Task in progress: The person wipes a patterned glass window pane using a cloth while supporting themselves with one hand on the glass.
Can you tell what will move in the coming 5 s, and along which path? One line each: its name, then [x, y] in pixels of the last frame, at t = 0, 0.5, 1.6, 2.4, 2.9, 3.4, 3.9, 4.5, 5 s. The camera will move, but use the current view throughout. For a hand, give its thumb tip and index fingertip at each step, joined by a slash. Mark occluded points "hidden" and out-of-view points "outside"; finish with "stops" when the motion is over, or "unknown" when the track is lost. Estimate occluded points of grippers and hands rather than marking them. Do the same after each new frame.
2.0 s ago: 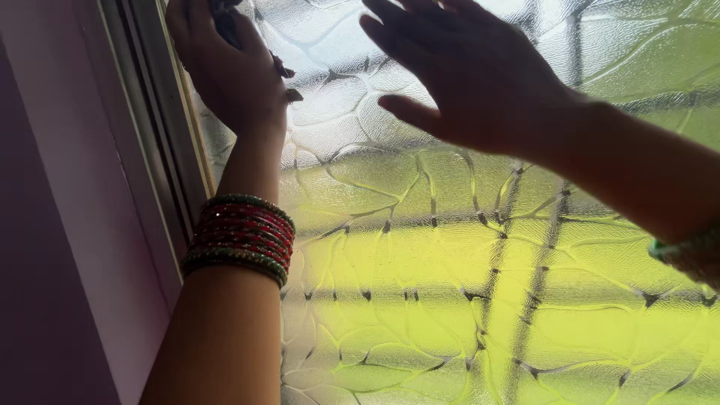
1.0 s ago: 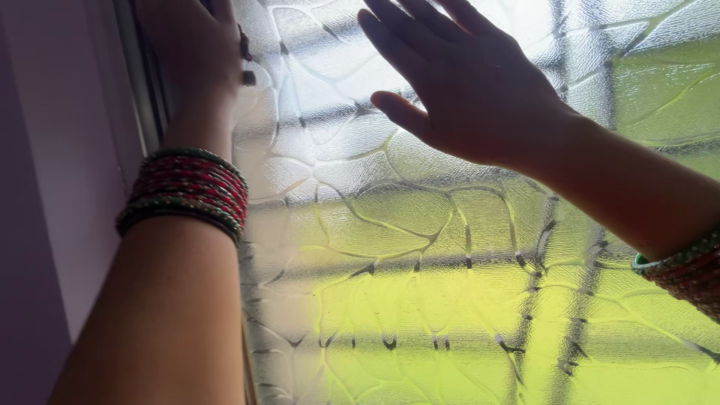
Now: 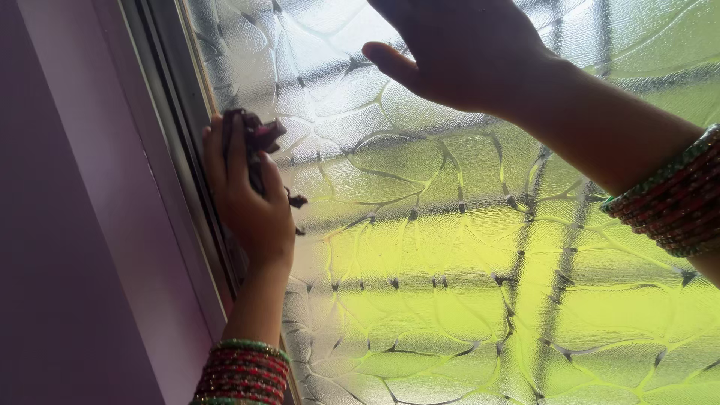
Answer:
dark maroon cloth: [254, 144] [274, 189] [381, 137] [470, 131] [494, 135] [563, 94] [602, 98] [565, 176] [611, 149]
left hand: [260, 156]/[236, 118] [279, 197]/[253, 160] [383, 148]/[372, 106] [497, 158]/[477, 114] [522, 178]/[485, 120] [484, 188]/[462, 135] [482, 197]/[465, 141] stops

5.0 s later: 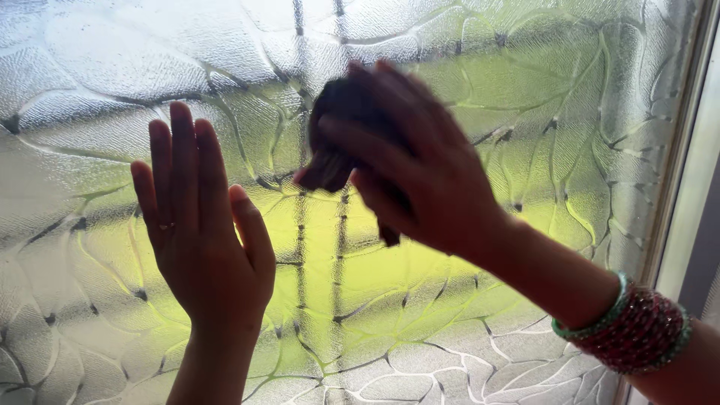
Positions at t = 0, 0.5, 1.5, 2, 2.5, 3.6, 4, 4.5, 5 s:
dark maroon cloth: [349, 126] [383, 115] [396, 154] [392, 215] [398, 247] [365, 354] [490, 192] [547, 166] [547, 181]
left hand: [232, 188]/[199, 122] [230, 189]/[198, 122] [232, 192]/[198, 123] [233, 193]/[202, 124] [271, 218]/[239, 155] [349, 320]/[327, 253] [375, 308]/[380, 253] [366, 293]/[383, 245] [437, 267]/[433, 212]
right hand: [351, 188]/[333, 145] [382, 162]/[371, 106] [395, 187]/[376, 137] [398, 245]/[369, 205] [411, 261]/[386, 228] [394, 343]/[363, 325] [469, 233]/[467, 191] [520, 204]/[531, 155] [528, 205]/[542, 159]

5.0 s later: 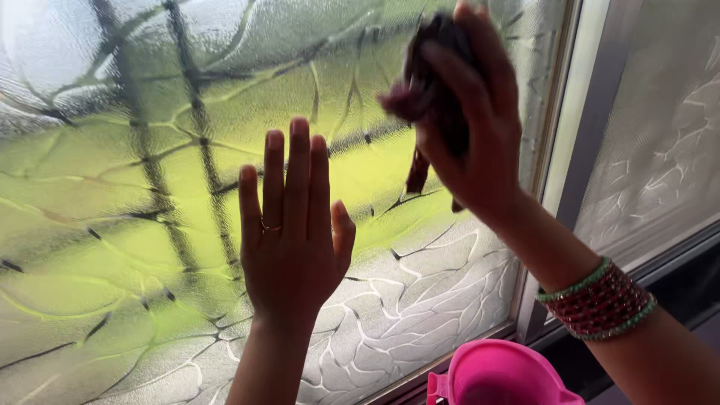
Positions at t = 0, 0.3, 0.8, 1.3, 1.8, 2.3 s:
dark maroon cloth: [433, 88] [346, 159] [369, 125] [399, 104] [398, 110] [387, 155]
left hand: [328, 202]/[311, 139] [328, 202]/[312, 142] [327, 197]/[312, 140] [326, 204]/[318, 144] [332, 208]/[320, 147] [370, 284]/[366, 241]
right hand: [418, 120]/[423, 61] [352, 191]/[344, 144] [369, 166]/[366, 118] [384, 134]/[401, 75] [380, 141]/[389, 95] [376, 177]/[372, 136]

